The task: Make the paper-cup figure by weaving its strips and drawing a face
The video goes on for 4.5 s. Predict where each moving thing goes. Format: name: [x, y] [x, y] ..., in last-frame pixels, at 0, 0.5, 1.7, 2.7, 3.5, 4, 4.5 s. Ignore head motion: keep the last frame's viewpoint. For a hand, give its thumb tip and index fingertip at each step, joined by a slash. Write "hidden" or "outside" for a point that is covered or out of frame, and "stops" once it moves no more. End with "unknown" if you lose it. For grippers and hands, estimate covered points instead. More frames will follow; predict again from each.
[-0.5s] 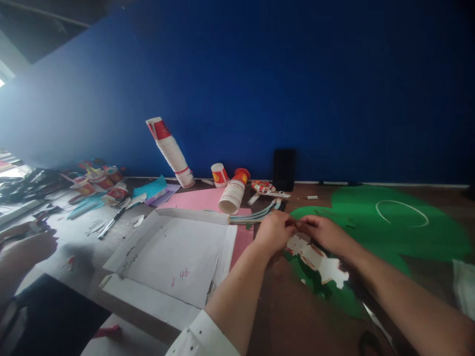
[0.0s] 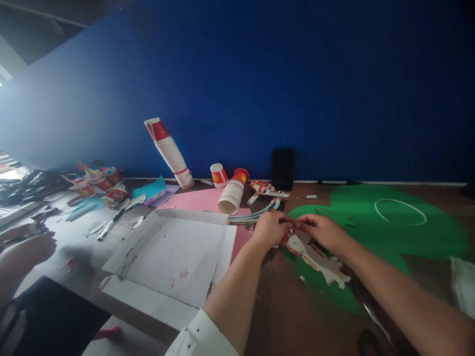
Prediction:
red and white paper-cup figure: [313, 254] [312, 253] [310, 248] [310, 250] [306, 251] [303, 238] [291, 225]
left hand: [291, 224]/[293, 222] [291, 226]/[293, 224] [296, 231]/[295, 218] [290, 218]/[290, 219] [290, 218]/[291, 218] [293, 210]/[277, 200] [285, 217]/[278, 205]
right hand: [292, 222]/[294, 227] [294, 225]/[296, 222] [296, 218]/[295, 216] [295, 220]/[292, 218] [295, 220]/[289, 220] [303, 214]/[298, 211] unknown

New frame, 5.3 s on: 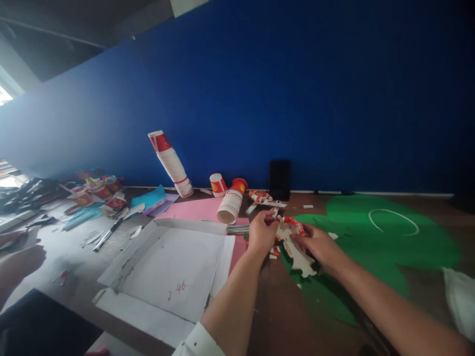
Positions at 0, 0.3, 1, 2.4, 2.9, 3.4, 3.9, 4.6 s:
red and white paper-cup figure: [293, 243] [295, 244] [294, 243] [295, 228] [295, 230] [288, 231] [288, 229] [303, 214]
left hand: [277, 222]/[275, 213] [276, 221]/[275, 216] [286, 224]/[278, 209] unknown
right hand: [291, 234]/[289, 227] [291, 235]/[289, 230] [291, 235]/[286, 228] [294, 226]/[294, 218] [292, 227]/[289, 219] [291, 226]/[288, 218] [294, 224]/[294, 219] [305, 219]/[309, 213]

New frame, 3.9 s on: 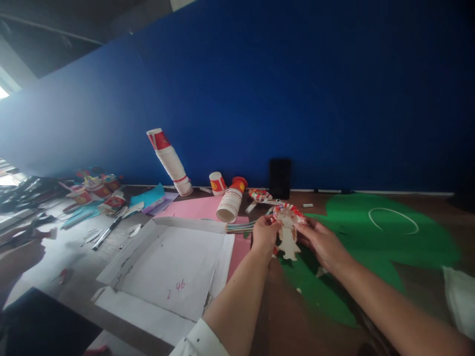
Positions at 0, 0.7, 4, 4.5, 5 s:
red and white paper-cup figure: [288, 227] [303, 213] [312, 180] [314, 184] [315, 188]
left hand: [281, 220]/[277, 217] [291, 226]/[287, 221] [295, 234]/[296, 235] stops
right hand: [294, 223]/[294, 217] [305, 217]/[309, 212] [318, 179]/[318, 179] [320, 185]/[320, 185] [320, 188]/[321, 187]

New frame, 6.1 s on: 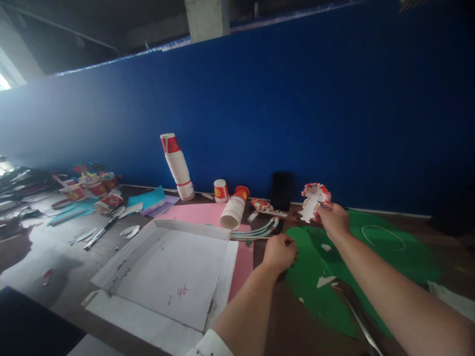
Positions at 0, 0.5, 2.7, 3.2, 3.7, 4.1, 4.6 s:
red and white paper-cup figure: [312, 201] [315, 201] [307, 199] [308, 199] [307, 193] [314, 205] [306, 225]
right hand: [318, 202]/[318, 201] [319, 201]/[320, 201] [311, 197]/[312, 197] [313, 200]/[314, 200] [309, 196]/[311, 196] [315, 213]/[317, 210] [309, 238]/[312, 231]

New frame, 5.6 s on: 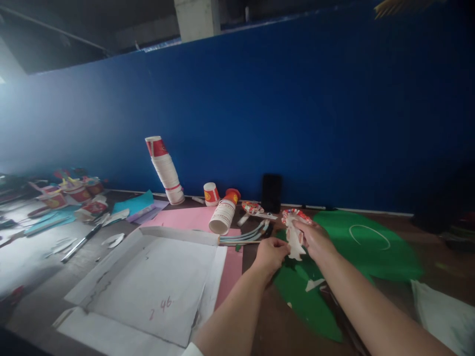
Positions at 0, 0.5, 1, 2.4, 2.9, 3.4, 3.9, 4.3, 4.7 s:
red and white paper-cup figure: [295, 231] [289, 225] [290, 225] [306, 219] [305, 220] [302, 217] stops
right hand: [293, 215]/[291, 217] [289, 223]/[292, 224] [289, 225]/[291, 222] [304, 220]/[308, 219] [304, 220]/[307, 218] stops

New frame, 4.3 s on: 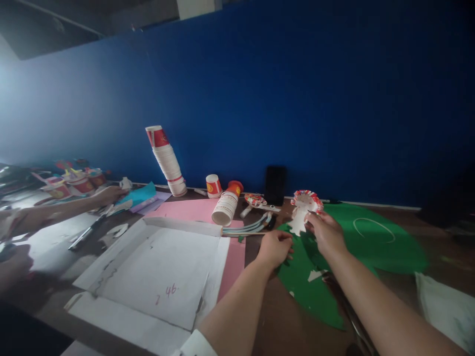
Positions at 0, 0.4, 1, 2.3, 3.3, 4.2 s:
left hand: [290, 240]/[293, 238] [291, 242]/[294, 239] [290, 242]/[294, 240] [297, 245]/[290, 222] [297, 246]/[289, 224] [285, 233]/[281, 220]

